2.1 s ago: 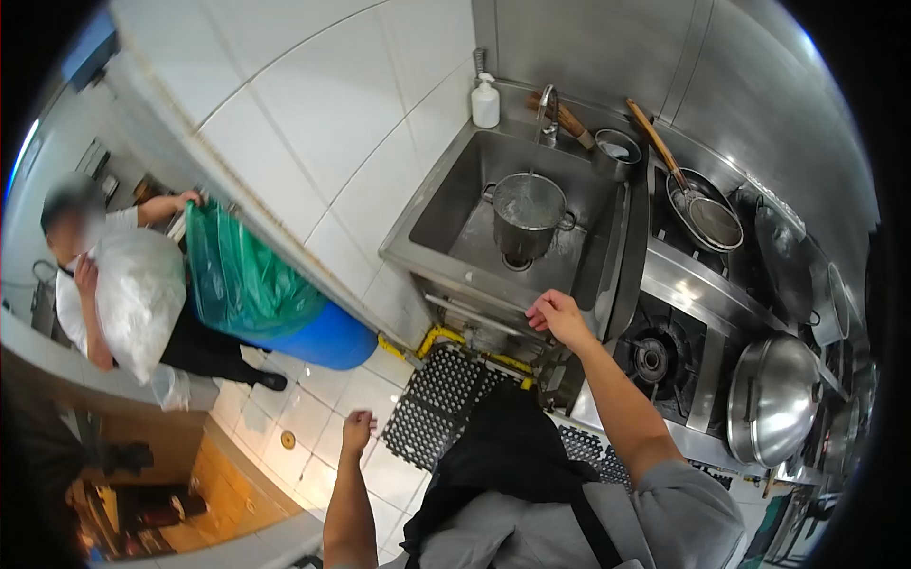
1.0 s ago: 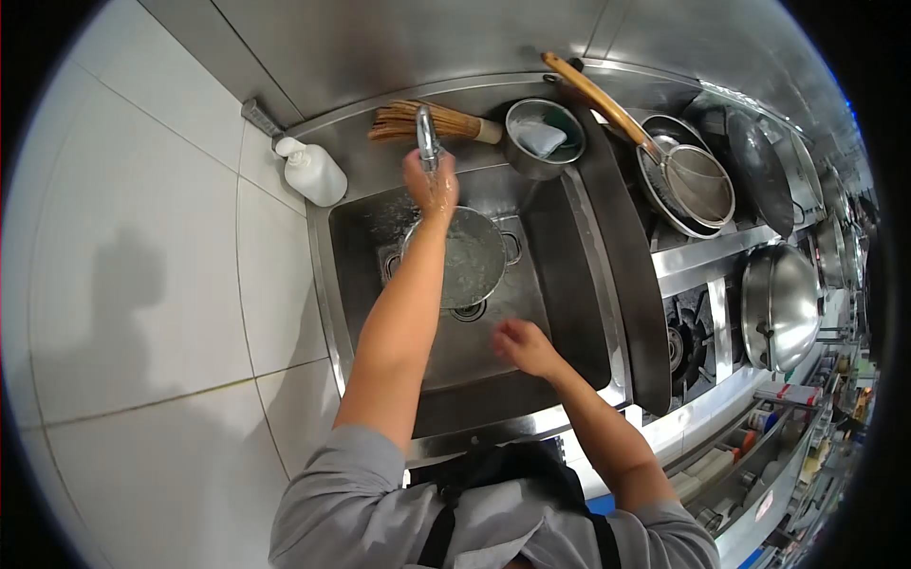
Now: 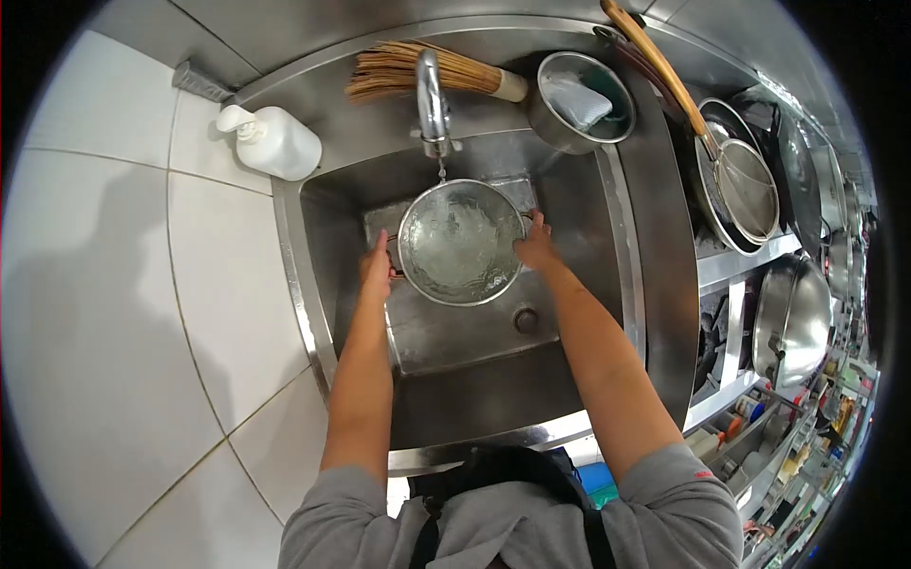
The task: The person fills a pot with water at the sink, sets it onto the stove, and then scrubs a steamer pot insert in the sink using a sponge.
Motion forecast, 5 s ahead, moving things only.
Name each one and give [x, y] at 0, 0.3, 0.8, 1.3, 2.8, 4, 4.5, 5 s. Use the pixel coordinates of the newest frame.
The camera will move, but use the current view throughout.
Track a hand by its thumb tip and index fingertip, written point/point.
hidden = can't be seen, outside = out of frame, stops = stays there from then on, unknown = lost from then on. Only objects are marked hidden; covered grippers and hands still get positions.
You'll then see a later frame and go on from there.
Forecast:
steel two-handled stockpot: [460, 243] [482, 260] [474, 269] [485, 344] [705, 535] [822, 398] [843, 332] [853, 287]
left hand: [383, 230]/[389, 255] [413, 225]/[408, 251] [408, 233]/[402, 254] [377, 319]/[387, 339] [757, 526]/[754, 522] [849, 380]/[847, 376] [860, 335]/[859, 333] [866, 309]/[864, 308]
right hand: [514, 239]/[535, 209] [527, 273]/[548, 244] [527, 273]/[544, 263] [608, 333]/[584, 364] outside [840, 432]/[836, 426] [865, 345]/[859, 347] [872, 282]/[868, 288]

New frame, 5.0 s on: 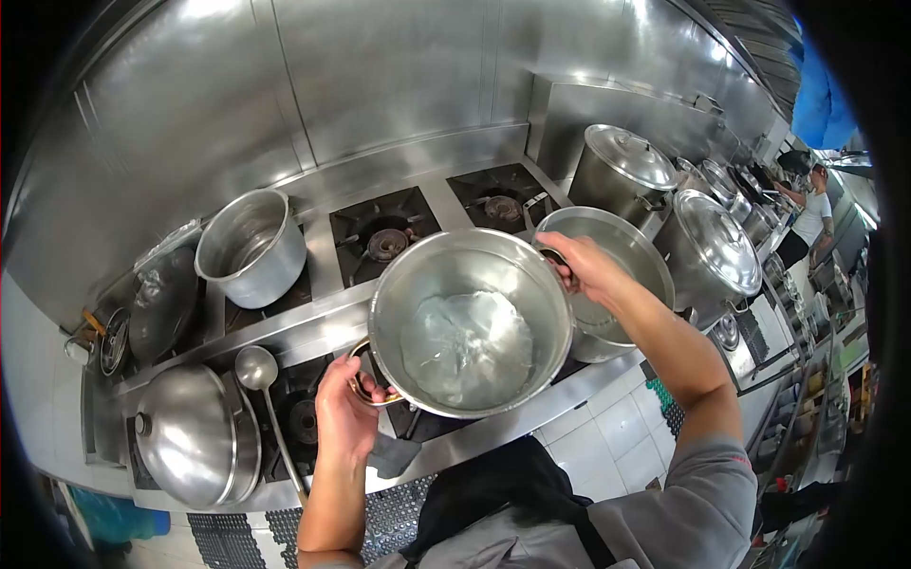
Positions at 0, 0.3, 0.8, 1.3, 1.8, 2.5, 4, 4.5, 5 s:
steel two-handled stockpot: [470, 323] [451, 242] [472, 179] [500, 167] [507, 160] stops
left hand: [349, 359]/[366, 359] [366, 265]/[368, 274] [425, 174]/[417, 183] [464, 152]/[449, 160] [473, 139]/[446, 148] [475, 132]/[446, 139] [415, 385]/[409, 385] [425, 473]/[411, 469] outside
right hand: [541, 233]/[552, 263] [491, 183]/[508, 199] [506, 143]/[512, 153] [529, 136]/[535, 144] [533, 124]/[539, 131] [545, 131]/[554, 139] [629, 289]/[620, 283] [565, 462]/[556, 440] [554, 504]/[538, 485]

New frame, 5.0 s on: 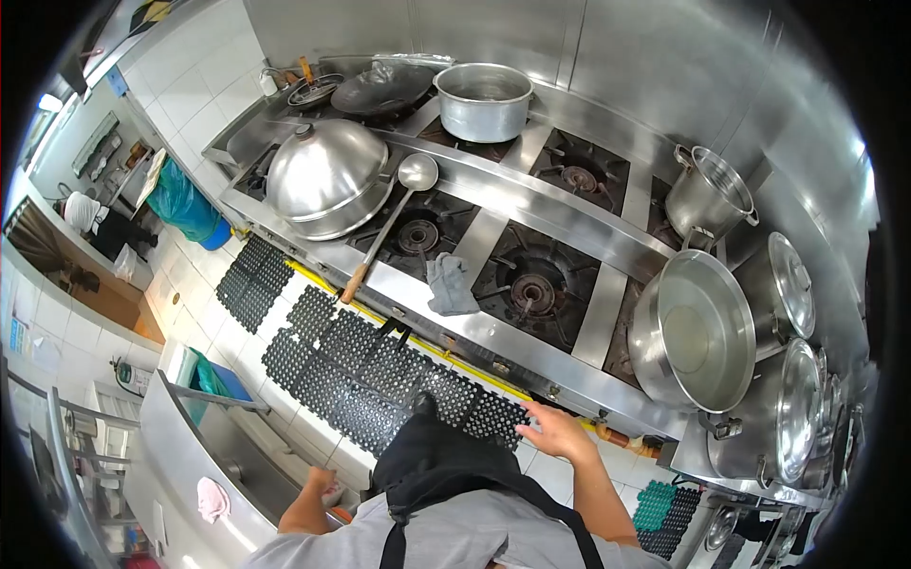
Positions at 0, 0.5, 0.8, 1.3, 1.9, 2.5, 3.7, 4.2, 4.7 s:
domed steel lid: [326, 171] [326, 171] [326, 171] [326, 171] [326, 171] [326, 171] [299, 170] hidden hidden
left hand: [335, 468]/[335, 478] [310, 429]/[311, 432] [248, 417]/[250, 421] [229, 371]/[232, 375] [212, 343]/[213, 349] [200, 302]/[201, 307] [240, 223]/[242, 227] unknown
right hand: [520, 429]/[525, 406] [380, 420]/[387, 397] [306, 386]/[311, 367] [269, 311]/[278, 300] [241, 252]/[253, 244] [217, 267]/[232, 261] [285, 130]/[308, 121] unknown

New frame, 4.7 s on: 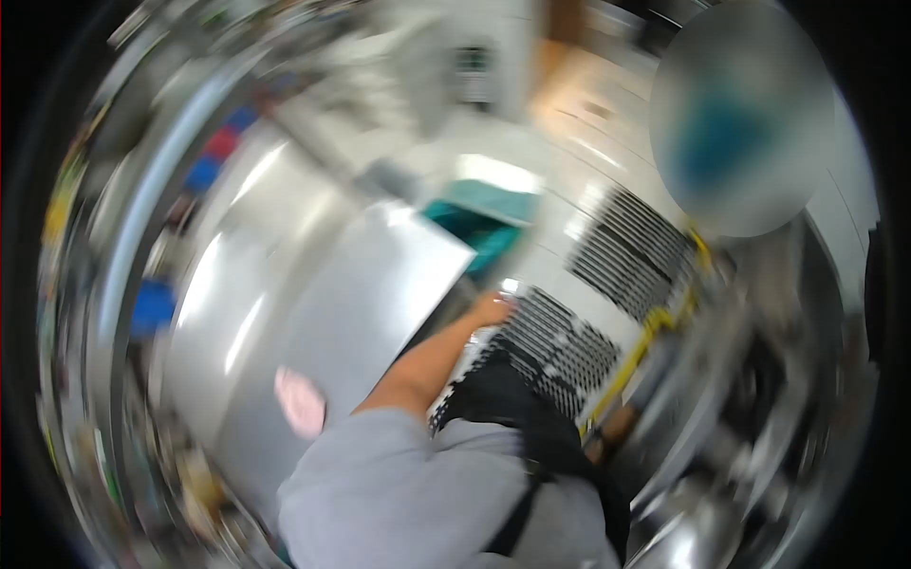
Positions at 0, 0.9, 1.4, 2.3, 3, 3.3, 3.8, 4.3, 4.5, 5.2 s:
perforated steel steamer insert: [634, 515] [634, 515] [667, 529] [686, 533] outside outside outside hidden hidden outside

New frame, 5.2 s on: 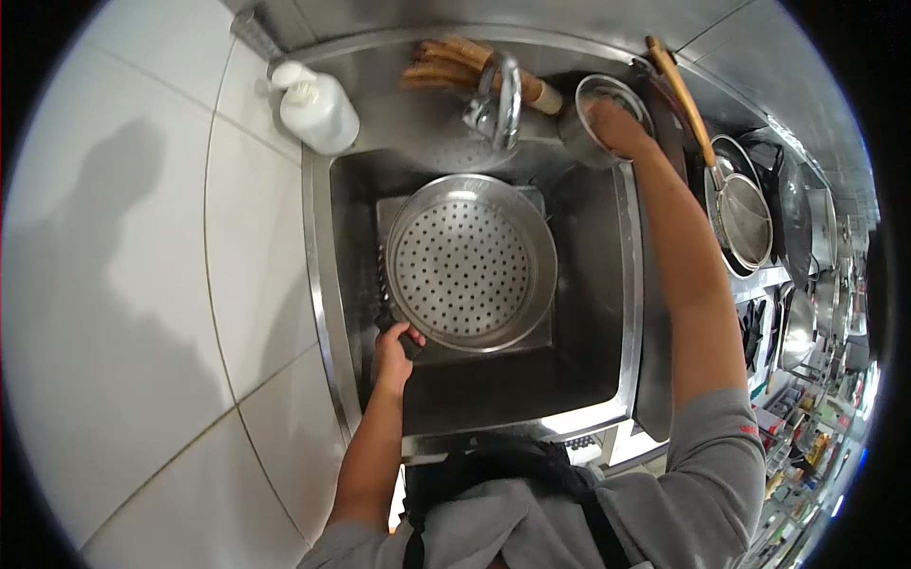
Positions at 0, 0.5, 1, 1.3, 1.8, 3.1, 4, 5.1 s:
perforated steel steamer insert: [471, 263] [470, 255] [473, 252] [473, 250] [476, 251] [481, 252] [478, 245] [456, 235]
silver-gray sponge: [520, 72] [497, 234] [446, 212] [479, 243] [502, 293] [454, 316] [582, 82] hidden
green scouring pad: hidden [618, 103] [618, 103] [618, 103] [618, 103] [618, 103] [613, 91] [501, 243]
left hand: [405, 320]/[407, 324] [401, 305]/[401, 314] [402, 311]/[399, 315] [404, 311]/[403, 316] [406, 314]/[403, 318] [405, 311]/[405, 318] [402, 287]/[410, 304] [415, 304]/[412, 311]
right hand: [589, 127]/[589, 119] [494, 241]/[506, 223] [436, 228]/[443, 221] [476, 245]/[484, 242] [502, 299]/[500, 294] [460, 324]/[455, 319] [627, 78]/[625, 71] [503, 248]/[507, 245]

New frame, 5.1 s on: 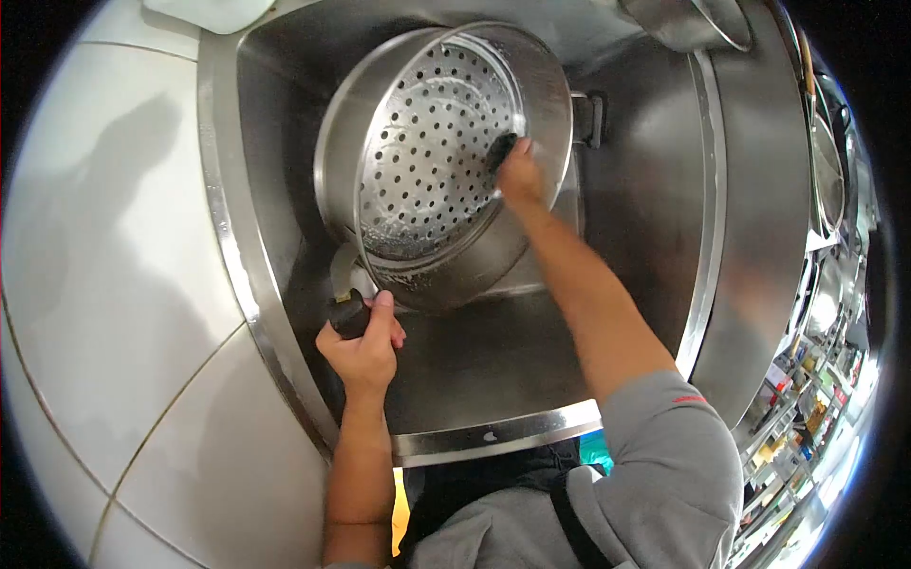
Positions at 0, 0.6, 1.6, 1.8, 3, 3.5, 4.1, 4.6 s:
perforated steel steamer insert: [443, 165] [446, 167] [443, 173] [437, 182] [419, 196] [438, 194] [475, 141] [507, 117]
green scouring pad: [501, 151] [500, 147] [467, 145] [520, 162] hidden [510, 167] outside [733, 18]
left hand: [381, 293]/[379, 305] [395, 300]/[396, 315] [388, 295]/[391, 312] [386, 292]/[388, 310] [373, 283]/[374, 295] [382, 292]/[377, 303] [418, 311]/[397, 327] [425, 269]/[400, 272]
right hand: [505, 159]/[510, 154] [494, 166]/[496, 156] [478, 142]/[478, 133] [521, 154]/[516, 141] [493, 244]/[499, 237] [527, 173]/[521, 160] outside unknown

